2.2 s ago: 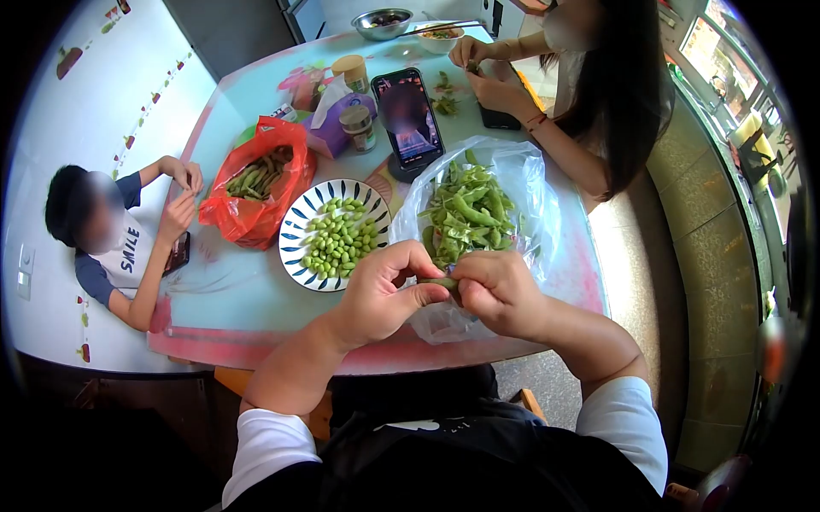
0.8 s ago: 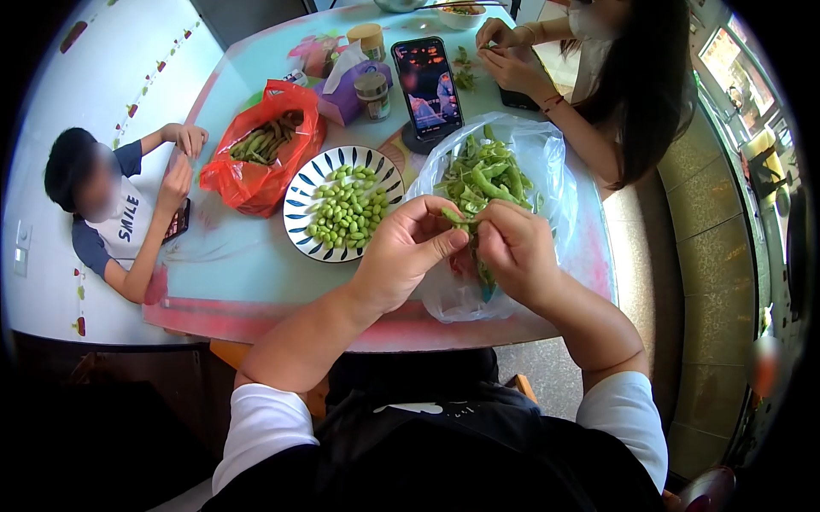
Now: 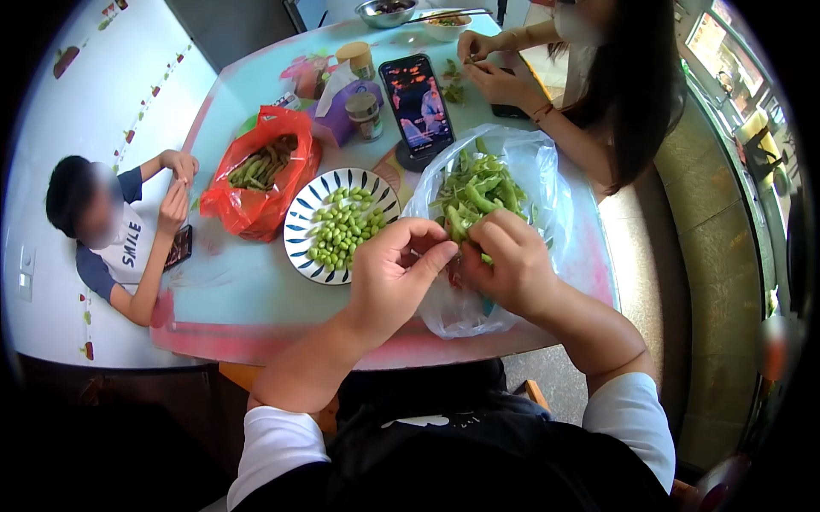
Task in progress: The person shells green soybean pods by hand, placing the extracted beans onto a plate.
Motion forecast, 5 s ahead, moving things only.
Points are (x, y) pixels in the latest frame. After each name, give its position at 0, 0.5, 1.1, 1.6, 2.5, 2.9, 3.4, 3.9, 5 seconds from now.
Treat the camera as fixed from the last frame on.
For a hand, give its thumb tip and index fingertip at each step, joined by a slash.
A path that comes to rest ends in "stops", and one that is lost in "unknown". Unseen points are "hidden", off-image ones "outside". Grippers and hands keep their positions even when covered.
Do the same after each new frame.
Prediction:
green soybean pod: (457, 230) (447, 230) (442, 236) (451, 222) (469, 227) (480, 205) (547, 161) (479, 209) (449, 251)
left hand: (449, 248)/(441, 242) (443, 250)/(442, 238) (439, 244)/(441, 234) (436, 240)/(432, 230) (457, 256)/(446, 253) (462, 247)/(459, 241) (467, 255)/(470, 248) (463, 248)/(460, 235) (442, 261)/(439, 249)
right hand: (468, 255)/(477, 244) (465, 261)/(472, 250) (472, 269)/(466, 239) (477, 253)/(477, 229) (460, 240)/(455, 236) (474, 217)/(463, 217) (541, 184)/(532, 169) (472, 234)/(461, 222) (462, 269)/(454, 248)

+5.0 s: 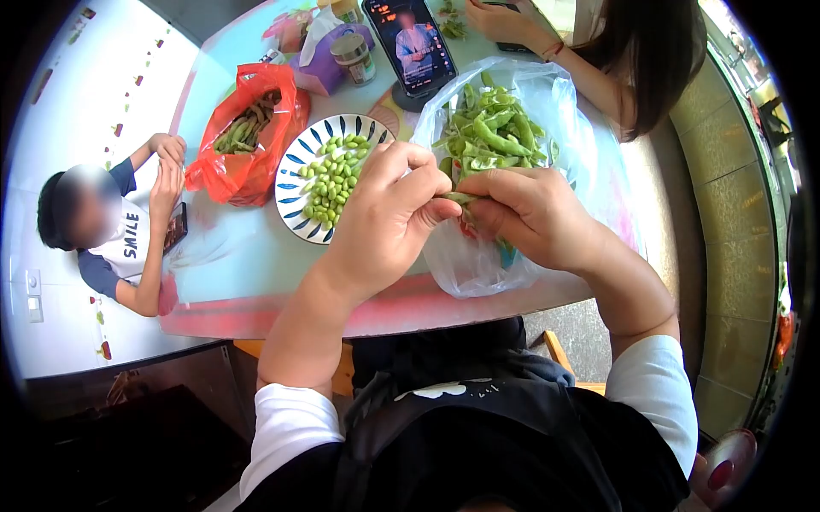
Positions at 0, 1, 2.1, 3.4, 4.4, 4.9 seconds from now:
green soybean pod: hidden hidden hidden hidden (269, 90) (449, 177)
left hand: (451, 209)/(446, 195) (477, 209)/(468, 194) (429, 175)/(441, 150) (487, 250)/(492, 224) (464, 254)/(449, 246) (462, 193)/(449, 181)
right hand: (475, 218)/(464, 194) (484, 204)/(493, 204) (499, 164)/(489, 122) (345, 175)/(347, 169) (290, 99)/(290, 83) (483, 207)/(479, 193)

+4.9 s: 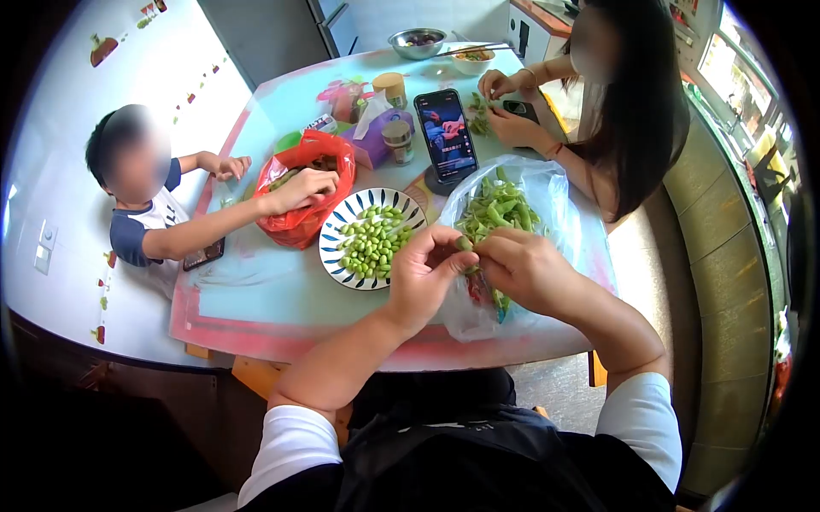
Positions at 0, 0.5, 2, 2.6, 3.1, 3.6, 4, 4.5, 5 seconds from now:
green soybean pod: (466, 244) (470, 245) (473, 242) (469, 239) (499, 256) (476, 262) (480, 257) (483, 254) (482, 264)
left hand: (474, 256)/(466, 247) (476, 255)/(468, 254) (467, 250)/(459, 223) (460, 247)/(457, 239) (445, 241)/(446, 218) (469, 271)/(468, 264) (476, 268)/(474, 252) (476, 263)/(473, 243) (471, 261)/(476, 250)
right hand: (488, 267)/(486, 258) (493, 257)/(487, 264) (483, 246)/(487, 264) (484, 259)/(488, 259) (492, 259)/(498, 256) (493, 270)/(487, 262) (492, 265)/(500, 264) stops

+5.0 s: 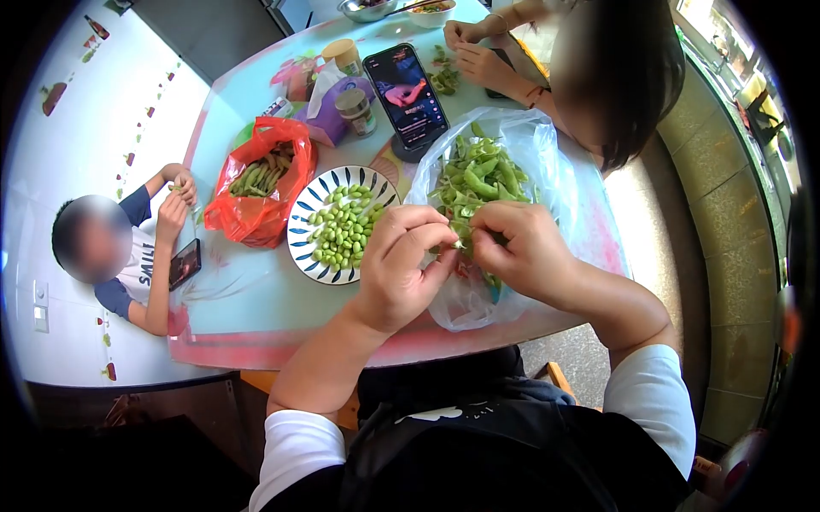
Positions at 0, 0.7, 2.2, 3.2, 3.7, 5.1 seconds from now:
left hand: (449, 243)/(451, 232) (448, 242)/(445, 230) (453, 240)/(457, 226) (456, 241)/(452, 225) (458, 263)/(448, 249) (461, 279)/(448, 274)
right hand: (474, 239)/(473, 235) (471, 242)/(467, 221) (471, 236)/(474, 223) (477, 223)/(479, 223) (474, 228)/(494, 236) (490, 251)/(498, 261)

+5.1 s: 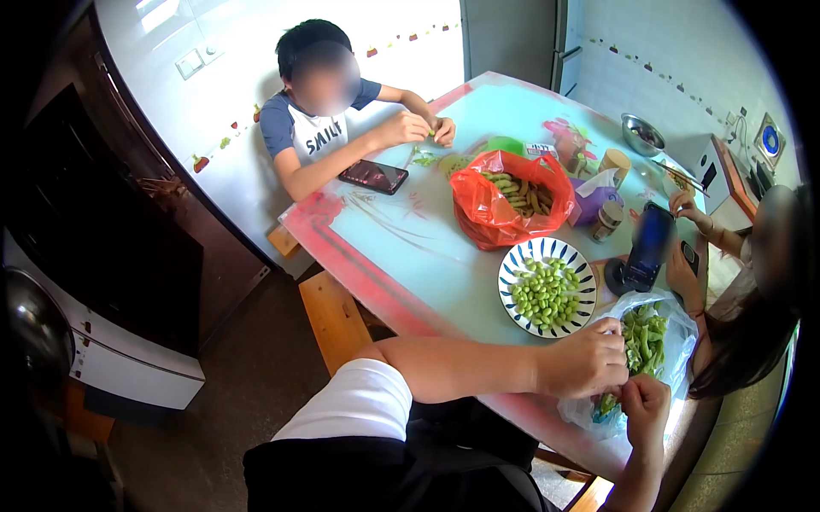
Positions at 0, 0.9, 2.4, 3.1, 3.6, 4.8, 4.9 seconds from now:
clear plastic bag of pod shells: (637, 352) (635, 365) (622, 360) (630, 361) stops
left hand: (613, 389)/(612, 381) (621, 324)/(632, 317) (582, 386)/(592, 378) (615, 382)/(611, 383) (608, 329)/(603, 328) (531, 198)/(535, 193) (536, 185)/(538, 181)
right hand: (627, 386)/(623, 396) (705, 357)/(701, 364) (617, 447)/(626, 432) (626, 392)/(635, 380) (646, 380)/(650, 379) (645, 378)/(655, 362) (647, 377)/(656, 361)

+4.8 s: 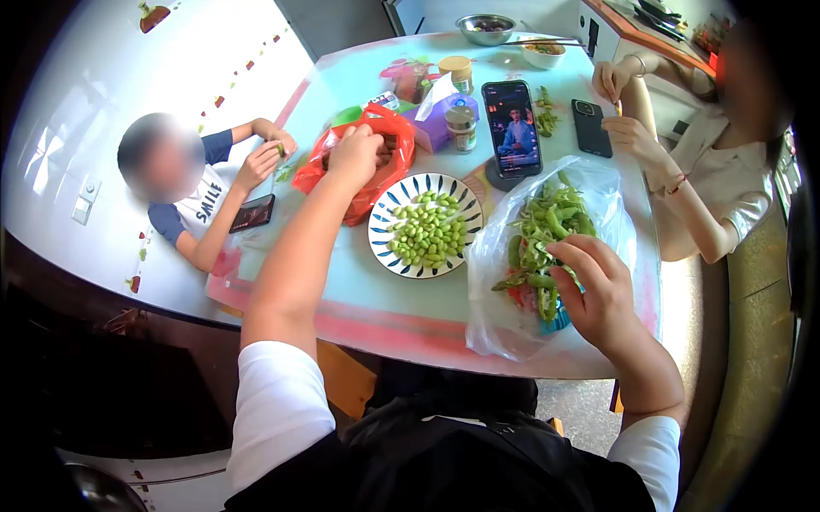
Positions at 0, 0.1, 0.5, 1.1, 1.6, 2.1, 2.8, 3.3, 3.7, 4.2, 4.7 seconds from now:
green soybean pod: hidden (380, 136) (545, 236) (536, 246) (537, 266) (537, 255) (539, 254) (544, 248) (550, 267) (542, 249) (543, 255)
left hand: (376, 155)/(377, 148) (369, 142)/(368, 138) (546, 254)/(542, 236) (544, 260)/(542, 248) (540, 271)/(540, 255) (544, 269)/(543, 263) (536, 257)/(540, 246) (535, 253)/(543, 242) (540, 268)/(551, 257) (537, 255)/(541, 242) (529, 249)/(543, 251)
right hand: (560, 270)/(556, 249) (563, 268)/(559, 247) (575, 255)/(574, 240) (558, 274)/(560, 263) (556, 272)/(542, 287) (568, 272)/(573, 267) (561, 271)/(558, 266) (560, 269)/(568, 261) (594, 236)/(603, 229) (563, 270)/(570, 264) (562, 267)/(572, 266)

